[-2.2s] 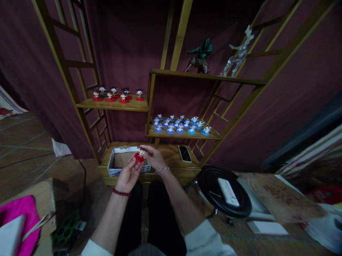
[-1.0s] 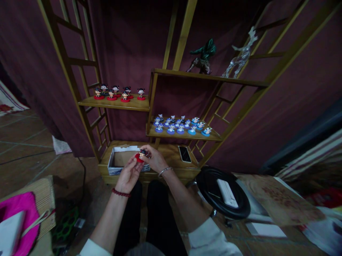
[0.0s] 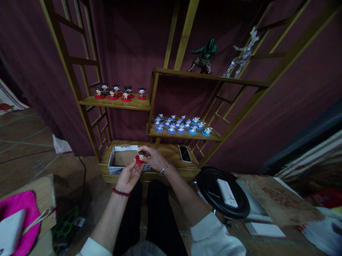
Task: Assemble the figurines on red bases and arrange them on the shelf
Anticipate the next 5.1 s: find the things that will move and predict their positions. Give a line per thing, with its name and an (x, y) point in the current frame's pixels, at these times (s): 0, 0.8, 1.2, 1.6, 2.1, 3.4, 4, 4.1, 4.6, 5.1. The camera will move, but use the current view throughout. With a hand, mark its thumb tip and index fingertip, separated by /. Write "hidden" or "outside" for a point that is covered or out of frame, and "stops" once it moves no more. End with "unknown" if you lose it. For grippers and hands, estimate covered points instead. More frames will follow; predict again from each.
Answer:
small black-haired figurine on a red base: (141, 157) (138, 154) (139, 155) (138, 150) (134, 143) (134, 140) (134, 135) (134, 132) (133, 122) (135, 111)
left hand: (136, 161)/(137, 158) (134, 159)/(135, 155) (134, 158)/(134, 155) (134, 155)/(135, 151) (130, 148)/(131, 143) (130, 143)/(130, 139) (133, 138)/(130, 134) (133, 137)/(130, 133) (130, 127)/(127, 123) (129, 121)/(130, 114)
right hand: (141, 158)/(137, 153) (139, 155)/(136, 146) (138, 155)/(135, 148) (138, 152)/(137, 140) (133, 150)/(134, 135) (132, 147)/(133, 136) (132, 142)/(133, 133) (132, 140)/(133, 132) (130, 130)/(133, 120) (132, 118)/(135, 108)

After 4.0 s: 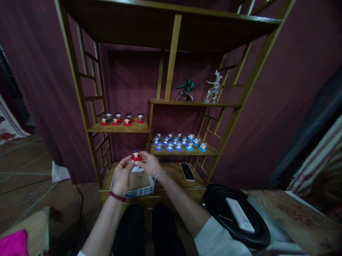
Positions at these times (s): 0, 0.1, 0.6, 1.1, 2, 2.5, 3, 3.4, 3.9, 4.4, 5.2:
small black-haired figurine on a red base: (136, 156) (136, 153) (135, 144) (136, 135) (135, 122) (137, 121) stops
left hand: (135, 159)/(132, 156) (135, 158)/(132, 154) (132, 149)/(130, 146) (131, 144)/(132, 137) (127, 132)/(132, 124) (129, 131)/(134, 125) (135, 131)/(137, 126) (133, 132)/(137, 126) (134, 131)/(137, 126) stops
right hand: (134, 163)/(135, 154) (134, 161)/(135, 153) (132, 152)/(135, 142) (133, 141)/(136, 132) (134, 127)/(138, 118) (136, 126)/(140, 121) (138, 126)/(140, 122) (134, 131)/(136, 130) stops

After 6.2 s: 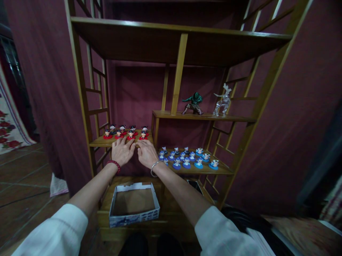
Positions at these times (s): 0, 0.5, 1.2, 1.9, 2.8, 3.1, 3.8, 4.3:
left hand: (135, 144)/(134, 139) (128, 145)/(129, 142) (129, 141)/(128, 143) (129, 141)/(128, 143) (129, 142)/(129, 143) (128, 147)/(130, 142) (131, 156)/(131, 145) (129, 157)/(130, 145)
right hand: (140, 150)/(135, 145) (133, 149)/(131, 143) (129, 146)/(130, 143) (130, 145)/(131, 143) (133, 148)/(131, 142) (136, 151)/(132, 143) (135, 156)/(130, 148) (132, 156)/(129, 152)

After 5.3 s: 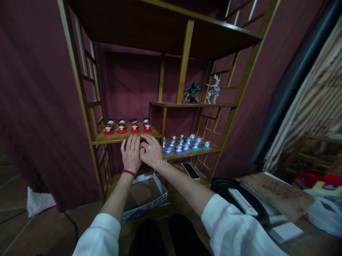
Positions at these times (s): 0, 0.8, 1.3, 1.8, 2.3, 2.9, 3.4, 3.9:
left hand: (141, 148)/(141, 136) (140, 147)/(140, 136) (142, 146)/(141, 136) (140, 141)/(142, 133) (149, 130)/(149, 134) stops
right hand: (143, 149)/(139, 147) (145, 146)/(140, 148) (146, 149)/(141, 149) (151, 148)/(147, 146) (152, 145)/(151, 139) (153, 145)/(151, 138) (151, 142)/(149, 138) (153, 141)/(150, 139)

